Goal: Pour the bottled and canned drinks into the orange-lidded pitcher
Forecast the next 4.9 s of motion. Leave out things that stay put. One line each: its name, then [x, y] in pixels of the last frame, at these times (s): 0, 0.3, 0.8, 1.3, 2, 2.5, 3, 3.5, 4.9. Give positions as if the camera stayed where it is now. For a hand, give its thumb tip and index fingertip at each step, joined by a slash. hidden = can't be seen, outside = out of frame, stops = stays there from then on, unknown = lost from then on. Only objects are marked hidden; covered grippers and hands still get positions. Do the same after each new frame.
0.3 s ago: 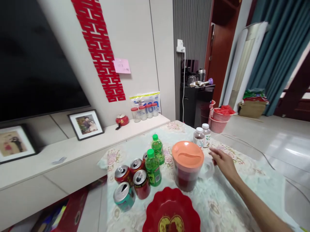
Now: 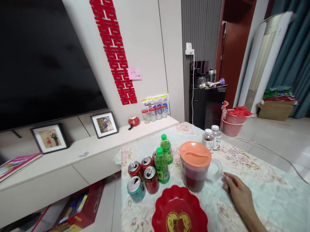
green plastic tea bottle: [167, 150] [167, 150] [166, 149] [164, 134] [171, 217] [167, 201] [174, 207] [172, 205] [176, 207]
green bottle cap: [164, 137] [164, 137] [160, 127] [153, 107] [167, 198] [168, 198] [172, 200] [170, 203] hidden
right hand: [224, 174]/[223, 175] [223, 176]/[221, 175] [223, 176]/[220, 175] [223, 173]/[223, 174] [223, 197]/[219, 201] [167, 205]/[165, 200] [172, 206]/[168, 203] [170, 207]/[166, 209] [212, 217]/[208, 208]

